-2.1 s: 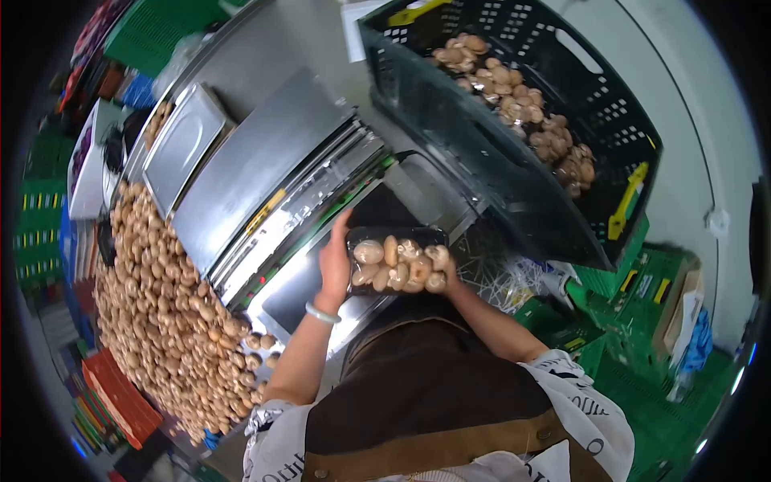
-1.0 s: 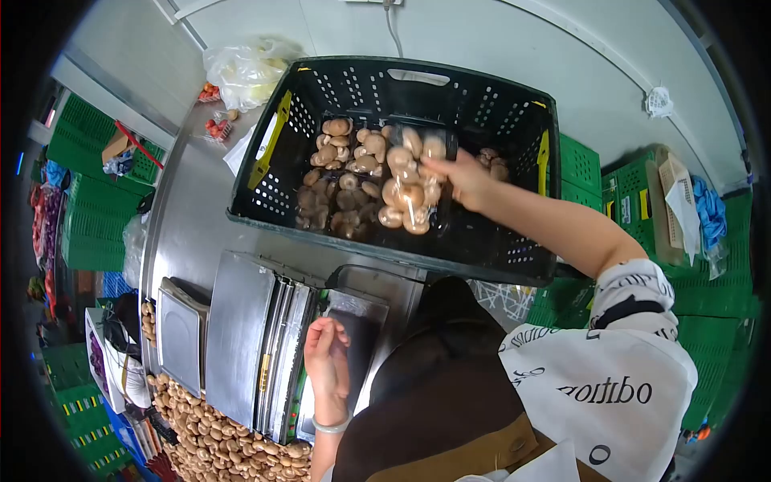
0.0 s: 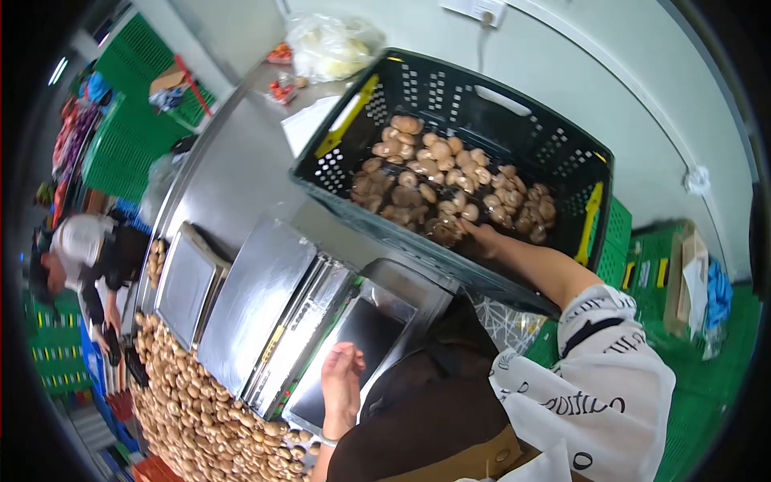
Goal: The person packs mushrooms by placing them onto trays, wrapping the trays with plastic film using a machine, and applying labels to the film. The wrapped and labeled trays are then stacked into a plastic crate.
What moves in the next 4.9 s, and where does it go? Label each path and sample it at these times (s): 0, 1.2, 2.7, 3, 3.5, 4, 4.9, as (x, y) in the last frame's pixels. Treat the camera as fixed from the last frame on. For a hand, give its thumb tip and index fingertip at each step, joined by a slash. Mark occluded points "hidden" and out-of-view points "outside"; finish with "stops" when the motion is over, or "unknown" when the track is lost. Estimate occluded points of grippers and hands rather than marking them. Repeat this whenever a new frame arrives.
black tray of mushrooms: hidden (122, 337) (234, 339) (235, 334) (235, 334) (250, 328) (328, 391)
left hand: (349, 349)/(351, 348) (249, 431)/(257, 433) (207, 321)/(213, 315) (228, 397)/(230, 399) (220, 407)/(227, 413) (213, 333)/(216, 334) (279, 404)/(297, 410)
right hand: (458, 220)/(459, 227) (374, 269)/(353, 238) (238, 326)/(228, 305) (291, 301)/(294, 286) (284, 303)/(296, 308) (233, 285)/(237, 279) (301, 357)/(320, 354)

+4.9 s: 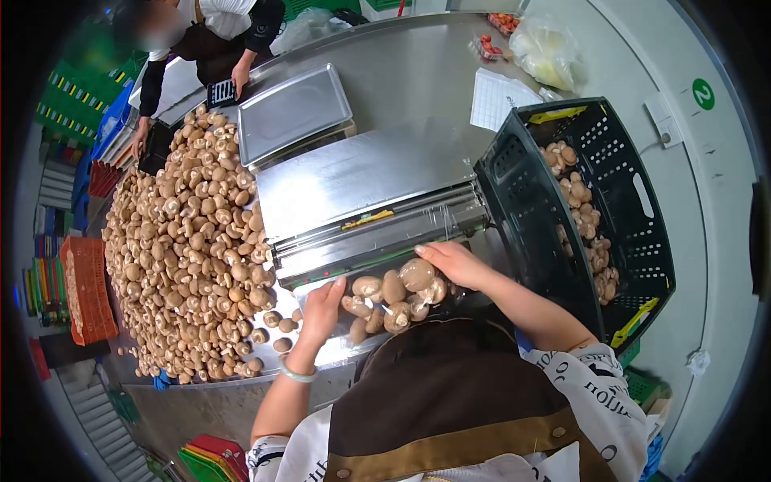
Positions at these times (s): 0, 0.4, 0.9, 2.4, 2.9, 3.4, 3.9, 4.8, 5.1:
black tray of mushrooms: hidden hidden hidden (583, 247) (564, 243) (565, 241) (558, 240) (552, 242) (552, 243)
black tray of mushrooms: (392, 298) (399, 293) (429, 308) (617, 281) (577, 276) (575, 292) (573, 293) (565, 275) (557, 281)
left hand: (339, 277)/(345, 295) (349, 294)/(344, 289) (369, 286)/(377, 272) (589, 240)/(602, 243) (575, 244)/(588, 244) (570, 244)/(582, 241) (567, 243)/(577, 240) (553, 240)/(566, 240) (553, 240)/(565, 239)
right hand: (418, 248)/(422, 258) (442, 268)/(447, 263) (498, 293)/(501, 292) (642, 274)/(643, 272) (601, 272)/(607, 265) (604, 289)/(600, 268) (603, 289)/(598, 267) (595, 269)/(594, 260) (548, 283)/(546, 277)

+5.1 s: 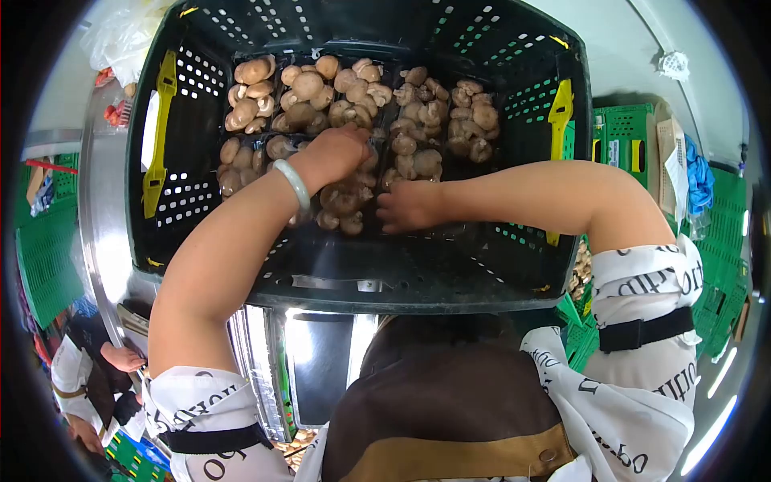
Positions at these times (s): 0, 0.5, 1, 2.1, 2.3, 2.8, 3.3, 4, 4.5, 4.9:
black tray of mushrooms: hidden hidden (159, 455) (201, 433) (202, 426) (207, 406) (214, 411) (214, 411) (230, 415) (245, 475)
left hand: (349, 178)/(360, 154) (354, 160)/(362, 139) (254, 423)/(258, 422) (203, 423)/(196, 417) (197, 420)/(187, 410) (206, 410)/(193, 403) (248, 442)/(249, 440) outside/(210, 480) (216, 412)/(220, 404) (239, 468)/(249, 462)
right hand: (399, 228)/(390, 223) (424, 169)/(412, 149) (339, 192)/(301, 163) (205, 416)/(186, 408) (210, 410)/(187, 396) (195, 386)/(186, 372) (219, 362)/(209, 347) (156, 414)/(164, 412) (207, 385)/(207, 365) (215, 439)/(221, 423)

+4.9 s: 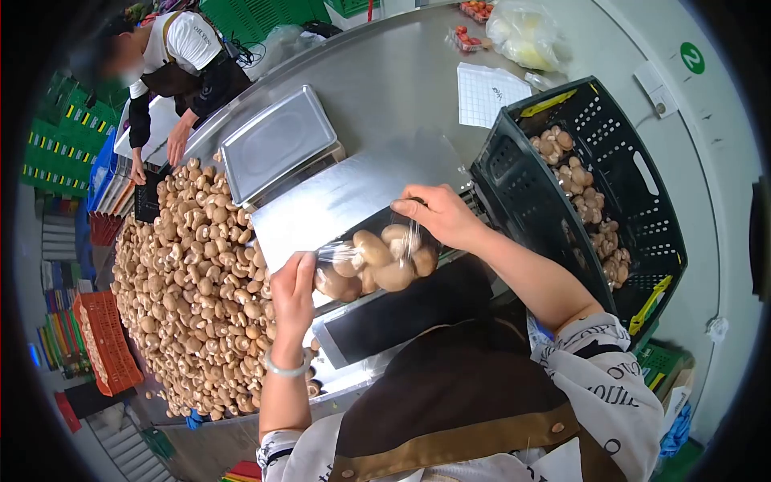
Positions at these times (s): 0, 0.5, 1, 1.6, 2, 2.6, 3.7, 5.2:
black tray of mushrooms: (375, 258) (419, 317) (440, 331) (502, 376) (515, 399) (643, 285) (586, 300) hidden
sheet of green sticker labels: (489, 94) (489, 94) (489, 94) (489, 94) (489, 94) (489, 94) (489, 94) (458, 36)
left hand: (310, 256)/(320, 269) (373, 305)/(369, 313) (362, 327)/(353, 324) (477, 336)/(482, 319) (521, 382)/(523, 372) (619, 253)/(628, 249) (615, 245)/(618, 241) (424, 209)/(419, 206)
right hand: (396, 207)/(405, 213) (437, 275)/(450, 278) (509, 293)/(513, 289) (519, 385)/(497, 378) (548, 401)/(547, 370) (659, 270)/(656, 261) (591, 287)/(590, 277) (459, 31)/(450, 26)

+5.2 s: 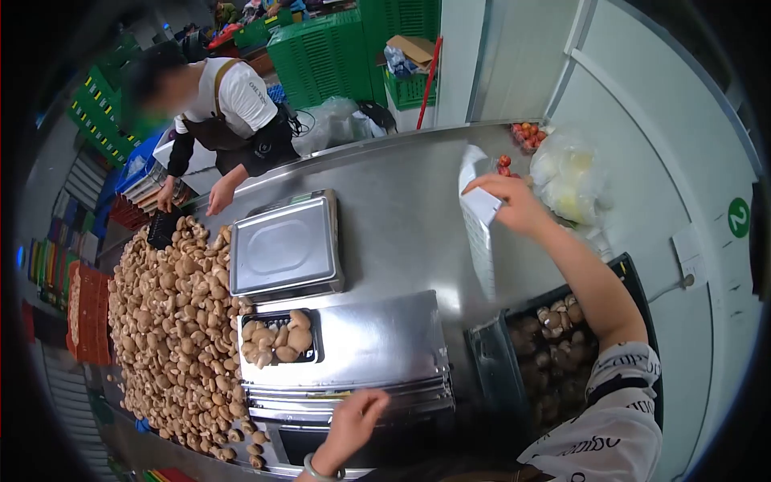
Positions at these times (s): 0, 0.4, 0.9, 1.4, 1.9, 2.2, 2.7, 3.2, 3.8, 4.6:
sheet of green sticker labels: (479, 217) (461, 406) (400, 467) (384, 478) (452, 468) (458, 425) (466, 433) (473, 466) (440, 439) (439, 424)
left hand: (380, 400)/(377, 395) (325, 438)/(281, 346) outside/(321, 469) outside outside/(409, 475) (417, 420)/(417, 399) (403, 394)/(404, 376) (485, 464)/(485, 463) (470, 423)/(463, 422) (459, 420)/(446, 419)
right hand: (482, 209)/(474, 200) (614, 475)/(539, 481) outside/(547, 469) outside (537, 338)/(542, 335) (566, 345)/(558, 337) (529, 445)/(532, 435) (524, 472)/(530, 461) (584, 393)/(585, 386) (560, 404)/(565, 398)

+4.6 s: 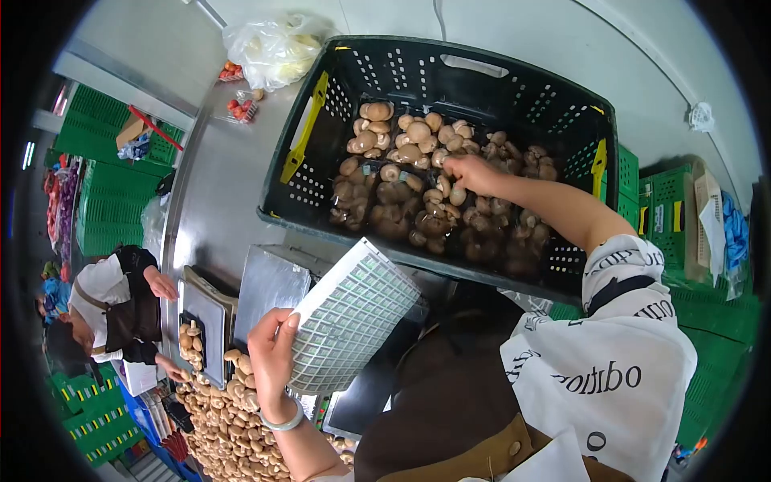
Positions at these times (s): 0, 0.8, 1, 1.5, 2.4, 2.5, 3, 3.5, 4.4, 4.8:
sheet of green sticker labels: (347, 317) (381, 378) (390, 367) (406, 375) (388, 345) (380, 350) (373, 346) (377, 341) (365, 316) (355, 341)
left hand: (293, 318)/(294, 324) (301, 363)/(298, 357) (335, 372)/(302, 365) (364, 367)/(354, 366) (336, 342)/(331, 343) (325, 351)/(320, 351) (326, 342)/(321, 345) (328, 340)/(321, 342) (343, 311)/(329, 303) (317, 336)/(310, 334)
right hand: (455, 179)/(451, 172) (371, 326)/(358, 305) (376, 328)/(384, 312) (413, 335)/(433, 312) (442, 194)/(444, 183) (480, 188)/(484, 182) (528, 215)/(523, 208) (536, 153)/(529, 145) (377, 290)/(368, 256) (371, 305)/(376, 283)

